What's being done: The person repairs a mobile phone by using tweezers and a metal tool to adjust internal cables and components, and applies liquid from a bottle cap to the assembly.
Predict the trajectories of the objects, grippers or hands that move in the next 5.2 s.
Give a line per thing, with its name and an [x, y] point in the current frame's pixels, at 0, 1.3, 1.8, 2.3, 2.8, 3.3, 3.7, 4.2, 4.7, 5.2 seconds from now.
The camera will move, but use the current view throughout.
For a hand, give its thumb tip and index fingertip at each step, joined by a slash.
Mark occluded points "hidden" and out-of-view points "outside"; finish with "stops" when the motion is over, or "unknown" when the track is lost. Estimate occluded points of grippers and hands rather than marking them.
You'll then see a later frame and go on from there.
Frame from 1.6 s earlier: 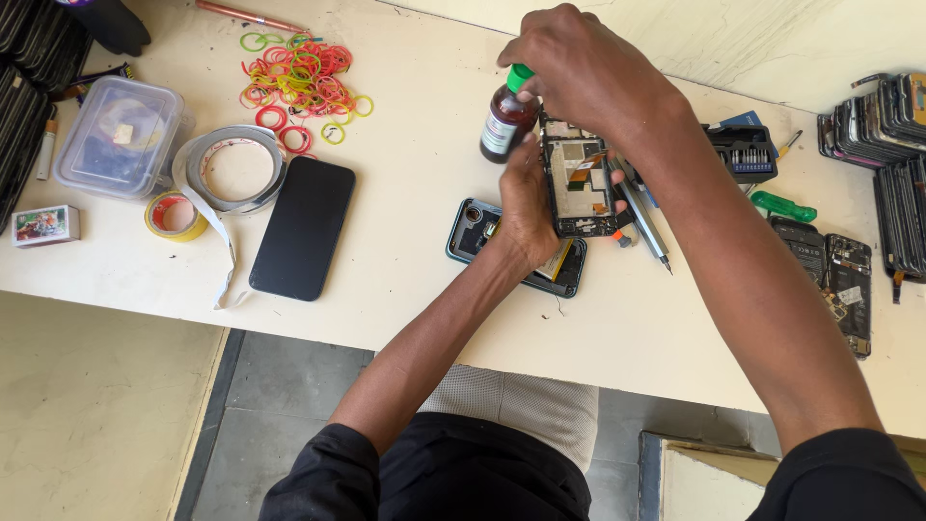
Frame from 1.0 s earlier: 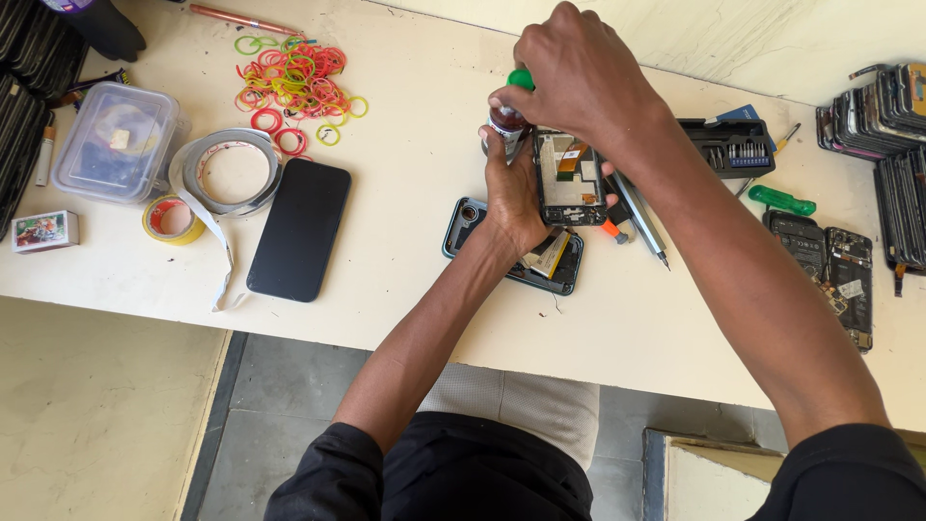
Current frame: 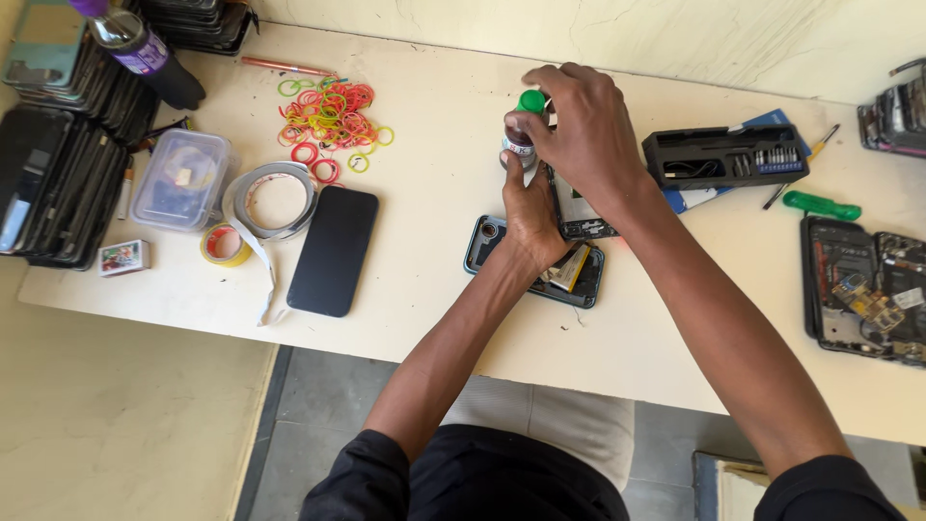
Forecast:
black phone frame with orange flex cable: [577, 205] [610, 203] [560, 212] [550, 232] [563, 235] [597, 203] [593, 195] [581, 213] [561, 207] [558, 207]
flat metal pry tool: hidden hidden [619, 212] [608, 228] [721, 188] [700, 190] [703, 193] [699, 187] [659, 226] [649, 237]
left hand: [502, 150]/[568, 148] [616, 182]/[630, 171] [568, 197]/[569, 168] [556, 252]/[561, 184] [562, 234]/[563, 196] [531, 139]/[589, 174] [617, 220]/[609, 171] [602, 223]/[607, 187] [584, 219]/[575, 178] [590, 224]/[577, 177]
right hand: [515, 117]/[531, 84] [635, 245]/[643, 246] [636, 227]/[636, 216] [601, 239]/[591, 232] [678, 170]/[697, 171] [651, 167]/[666, 170] [654, 171]/[668, 177] [663, 177]/[668, 159] [631, 207]/[635, 205] [614, 217]/[620, 213]

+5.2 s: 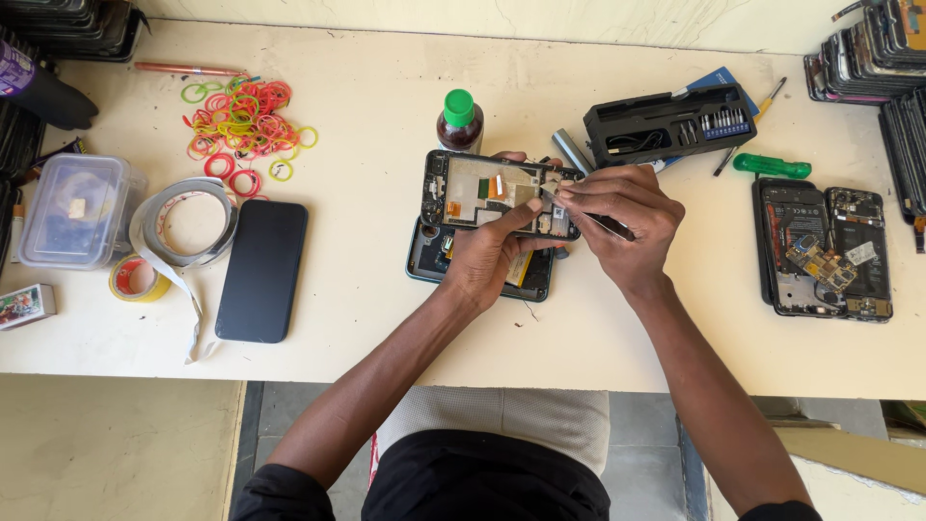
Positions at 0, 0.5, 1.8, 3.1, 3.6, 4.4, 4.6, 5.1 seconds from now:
left hand: [537, 210]/[520, 157] [541, 210]/[524, 162] [542, 212]/[528, 177] [535, 199]/[521, 162] [539, 205]/[525, 168] [541, 203]/[524, 166] [542, 203]/[525, 166] [538, 209]/[526, 184]
right hand: [562, 200]/[567, 197] [563, 201]/[562, 193] [564, 203]/[559, 195] [580, 195]/[584, 188] [576, 203]/[570, 201] [572, 203]/[573, 200] [576, 198]/[577, 195] [575, 198]/[563, 197]

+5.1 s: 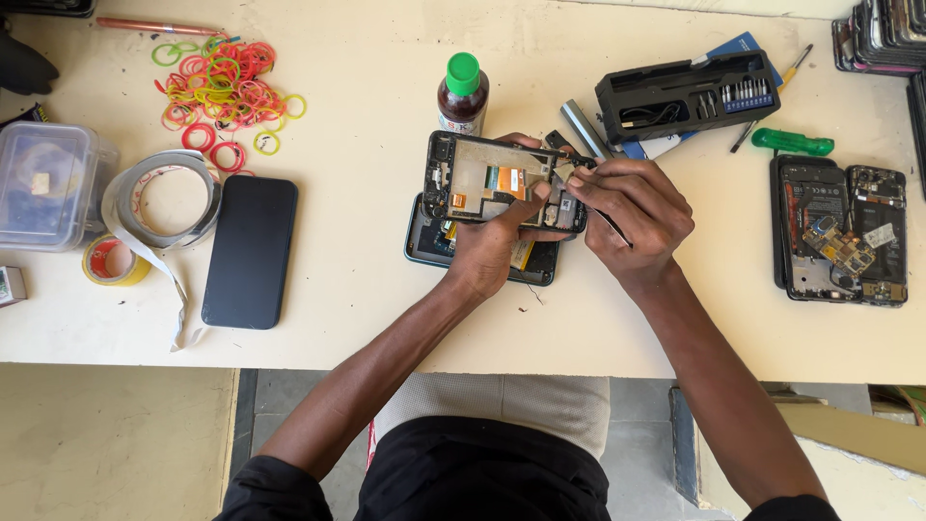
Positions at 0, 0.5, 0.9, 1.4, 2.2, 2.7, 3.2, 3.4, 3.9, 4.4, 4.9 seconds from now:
black phone frame with orange flex cable: [508, 182] [509, 181] [509, 179] [509, 182] [509, 180] [510, 178] [509, 181] [512, 181] [544, 244] [541, 262] [542, 262]
flat metal pry tool: [603, 217] [603, 218] [600, 218] [608, 220] [598, 217] [601, 218] [606, 218] [632, 208] [674, 185] [655, 214] [635, 214]
left hand: [546, 191]/[533, 163] [550, 190]/[540, 164] [546, 192]/[532, 163] [549, 192]/[535, 162] [544, 201]/[537, 172] [546, 201]/[535, 152] [544, 197]/[531, 154] [541, 197]/[539, 166] [555, 239]/[587, 205] [584, 267]/[598, 206] [586, 272]/[588, 202]
right hand: [587, 181]/[575, 179] [592, 189]/[574, 181] [594, 191]/[572, 180] [593, 187]/[579, 183] [591, 197]/[573, 182] [594, 194]/[573, 182] [591, 187]/[574, 184] [596, 182]/[602, 178] [634, 167]/[643, 158] [605, 190]/[620, 183] [584, 188]/[598, 177]

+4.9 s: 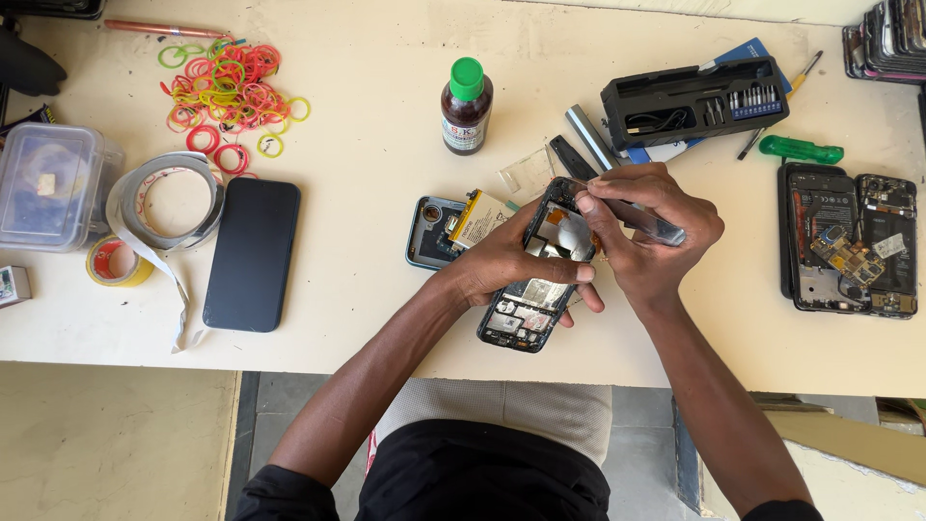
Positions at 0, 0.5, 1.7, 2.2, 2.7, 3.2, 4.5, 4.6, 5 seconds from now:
flat metal pry tool: [637, 219] [635, 209] [632, 199] [630, 199] [633, 205] [633, 207] [641, 204] [640, 203] [649, 211]
left hand: [586, 277]/[590, 206] [575, 208]/[589, 204] [584, 211]/[602, 263] [577, 209]/[598, 245] [580, 215]/[597, 251] [578, 212]/[599, 248] [570, 193]/[612, 274] [557, 194]/[609, 255] [533, 171]/[610, 241]

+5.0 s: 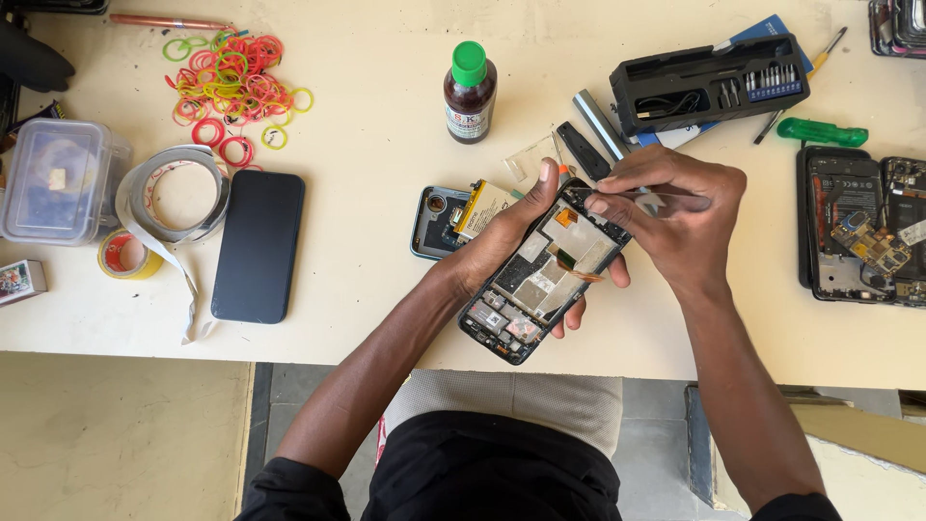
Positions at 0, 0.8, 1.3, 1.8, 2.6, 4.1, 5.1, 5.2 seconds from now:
black phone frame with orange flex cable: [546, 271] [541, 256] [537, 232] [534, 233] [528, 238] [456, 196] [536, 214] [535, 241]
flat metal pry tool: [657, 201] [667, 164] [632, 198] [598, 230] [634, 188] [581, 213] hidden hidden
left hand: [535, 163]/[616, 233] [511, 143]/[614, 195] [479, 137]/[588, 185] [476, 135]/[580, 167] [475, 138]/[575, 178] [368, 87]/[499, 63] [517, 130]/[604, 137] [551, 173]/[612, 225]
right hand: [590, 198]/[608, 187] [646, 148]/[636, 149] [581, 216]/[581, 209] [560, 227]/[535, 213] [568, 189]/[567, 165] [528, 238]/[526, 225] [640, 196]/[622, 170] [622, 192]/[618, 176]

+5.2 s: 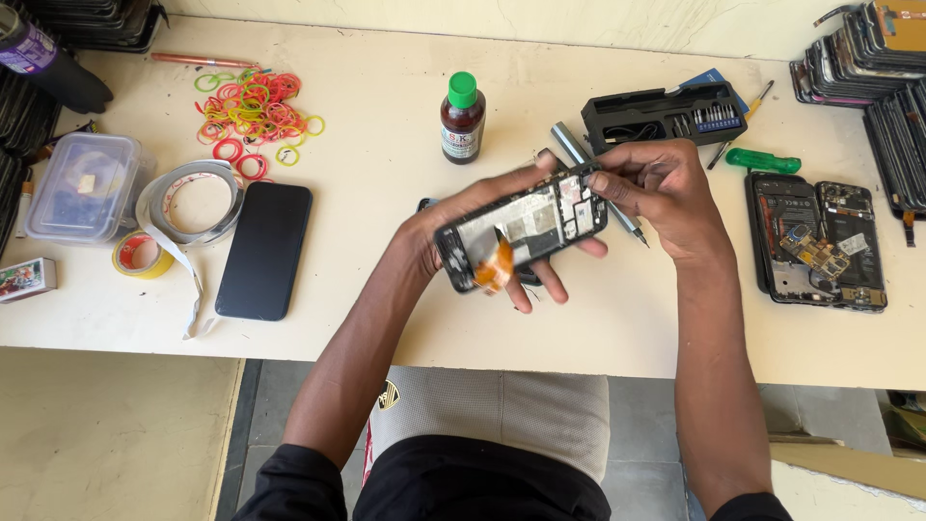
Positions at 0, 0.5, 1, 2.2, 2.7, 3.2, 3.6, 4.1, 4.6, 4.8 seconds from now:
black phone frame with orange flex cable: [521, 226] [524, 214] [523, 218] [509, 261] [509, 243] stops
flat metal pry tool: hidden [680, 142] [629, 167] [588, 219] [606, 218] [603, 212] [592, 213] stops
left hand: [532, 157]/[585, 209] [494, 117]/[591, 150] [512, 152]/[568, 166] [543, 198]/[571, 226] [544, 177]/[563, 207] [543, 169]/[563, 205] stops
right hand: [591, 183]/[588, 173] [773, 137]/[693, 141] [586, 168]/[600, 147] [566, 204]/[548, 194] [572, 200]/[563, 197] [567, 191]/[567, 184] stops

